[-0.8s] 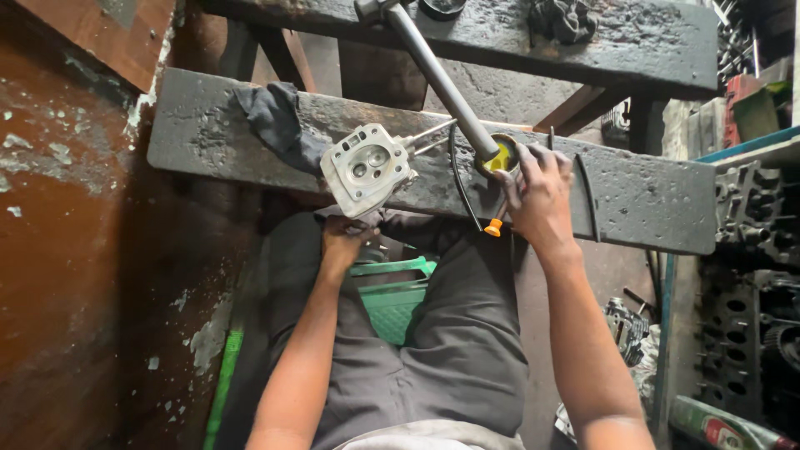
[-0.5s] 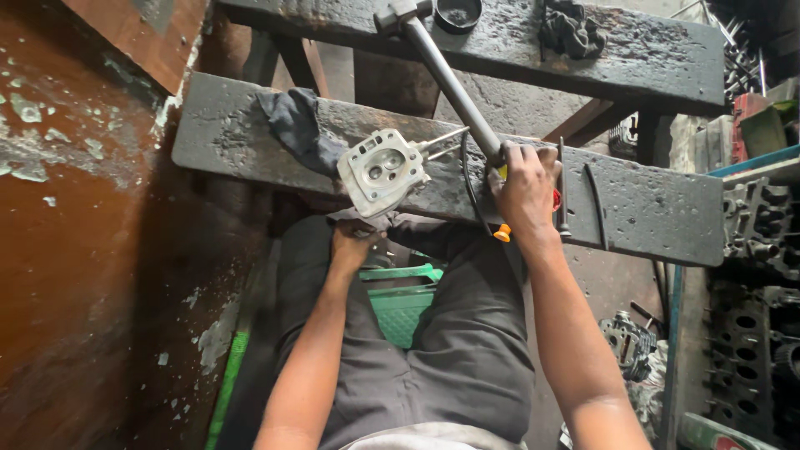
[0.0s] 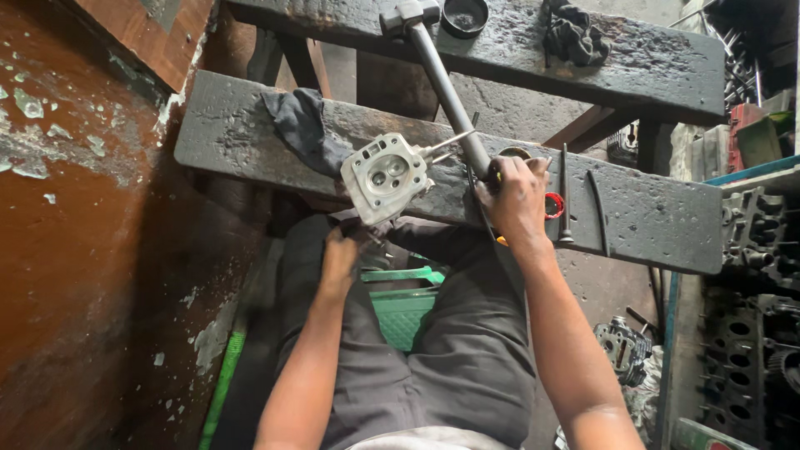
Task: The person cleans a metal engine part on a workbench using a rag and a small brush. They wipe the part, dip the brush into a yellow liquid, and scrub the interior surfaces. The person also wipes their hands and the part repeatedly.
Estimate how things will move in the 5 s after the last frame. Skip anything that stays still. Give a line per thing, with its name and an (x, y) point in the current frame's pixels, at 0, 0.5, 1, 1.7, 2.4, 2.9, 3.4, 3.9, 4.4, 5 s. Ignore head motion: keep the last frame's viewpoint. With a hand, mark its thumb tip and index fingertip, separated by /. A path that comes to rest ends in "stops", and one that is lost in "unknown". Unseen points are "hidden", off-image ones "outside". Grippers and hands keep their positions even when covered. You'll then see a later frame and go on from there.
small steel engine valve: hidden hidden hidden hidden hidden (399, 266) (450, 295) (471, 318) stops
left hand: (368, 231)/(368, 222) (370, 219)/(371, 224) (379, 228)/(376, 222) (381, 227)/(380, 217) (396, 237)/(392, 232) (389, 250)/(395, 243) (432, 288)/(438, 260) (444, 306)/(458, 296) stops
right hand: (480, 189)/(491, 166) (472, 185)/(488, 156) (536, 188)/(535, 165) (539, 190)/(532, 180) (534, 193)/(528, 179) (509, 242)/(499, 197) (463, 378)/(483, 271) (451, 359)/(507, 296) (464, 347)/(490, 303) (470, 338)/(492, 288)

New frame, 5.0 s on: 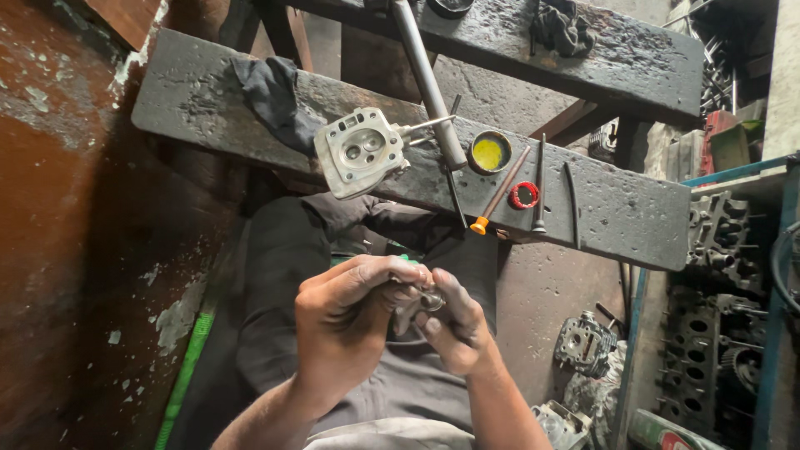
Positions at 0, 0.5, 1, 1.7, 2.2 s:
left hand: (394, 284)/(413, 273) (395, 283)/(410, 275) (410, 282)/(411, 271) stops
right hand: (426, 324)/(448, 271) (426, 315)/(453, 284) (421, 314)/(452, 275) (428, 312)/(452, 283) (428, 311)/(438, 295)

